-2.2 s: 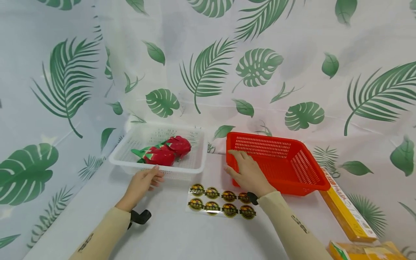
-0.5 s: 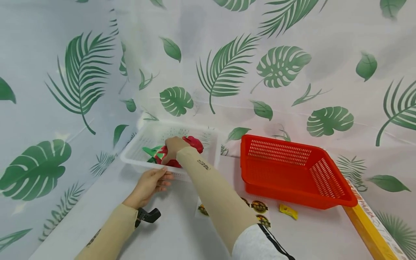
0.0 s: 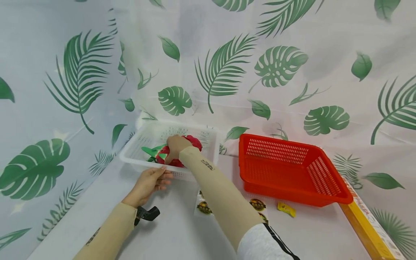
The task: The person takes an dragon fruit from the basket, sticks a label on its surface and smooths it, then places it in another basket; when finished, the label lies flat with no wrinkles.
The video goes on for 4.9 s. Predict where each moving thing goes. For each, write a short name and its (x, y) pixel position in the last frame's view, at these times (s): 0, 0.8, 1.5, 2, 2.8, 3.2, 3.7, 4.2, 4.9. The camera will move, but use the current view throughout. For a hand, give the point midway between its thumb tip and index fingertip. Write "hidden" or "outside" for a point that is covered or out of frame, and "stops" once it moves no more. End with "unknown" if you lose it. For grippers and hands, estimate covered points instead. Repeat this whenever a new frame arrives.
red dragon fruit with green tips: (168, 156) (180, 149) (201, 166) (223, 203) (243, 258) outside outside outside outside
left hand: (177, 170) (177, 169) (177, 169) (177, 169) (176, 169) (176, 169) (195, 184) (209, 193) (209, 195)
right hand: (174, 157) (187, 146) (210, 165) (233, 204) outside outside (251, 250) (255, 220) (227, 194)

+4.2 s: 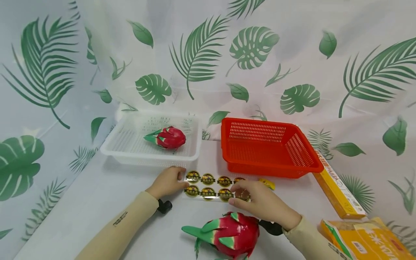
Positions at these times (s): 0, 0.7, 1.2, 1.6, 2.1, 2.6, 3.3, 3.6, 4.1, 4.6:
round gold and black label sticker: (192, 177) (192, 177) (193, 179) (195, 176) (198, 174) (197, 178) (196, 176) (199, 174) (213, 179) (232, 201)
left hand: (194, 178) (195, 180) (196, 181) (195, 180) (196, 179) (200, 176) (200, 176) (202, 174) (215, 182) (232, 203)
right hand: (236, 197) (211, 176) (206, 176) (207, 172) (209, 172) (207, 175) (208, 177) (211, 174) (225, 179) (246, 200)

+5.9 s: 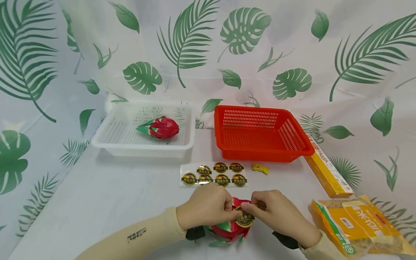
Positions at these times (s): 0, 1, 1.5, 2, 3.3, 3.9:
red dragon fruit with green tips: (231, 220) (232, 219) (232, 220) (231, 220) (232, 221) (234, 199)
round gold and black label sticker: (244, 217) (243, 215) (243, 217) (243, 218) (244, 218) (244, 197)
left hand: (237, 215) (240, 220) (236, 216) (235, 213) (245, 218) (246, 196)
right hand: (255, 209) (257, 217) (260, 212) (255, 209) (274, 164) (276, 153)

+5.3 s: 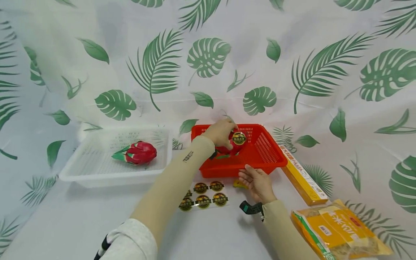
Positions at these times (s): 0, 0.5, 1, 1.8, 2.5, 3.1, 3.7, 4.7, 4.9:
left hand: (242, 138) (240, 145) (240, 142) (240, 140) (184, 187) (143, 177) (133, 174) stops
right hand: (253, 165) (254, 166) (253, 166) (246, 169) (231, 170) (192, 158) (161, 150) (149, 145) (149, 148)

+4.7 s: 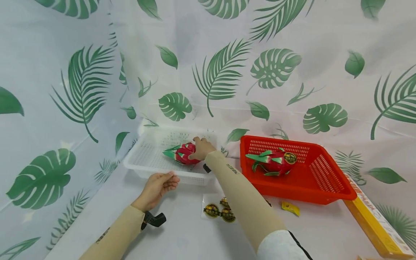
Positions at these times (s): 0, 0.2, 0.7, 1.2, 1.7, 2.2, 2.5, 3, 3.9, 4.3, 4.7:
red dragon fruit with green tips: (186, 153) (186, 153) (185, 154) (186, 154) (188, 155) (192, 147) (201, 145) (222, 164) (240, 243) (249, 251) (252, 252)
left hand: (184, 175) (184, 175) (184, 175) (184, 175) (184, 175) (184, 175) (184, 175) (184, 174) (184, 174) (184, 174) (210, 191)
right hand: (198, 148) (197, 150) (192, 152) (193, 153) (195, 155) (201, 147) (210, 145) (232, 163) (248, 241) (257, 250) (260, 250)

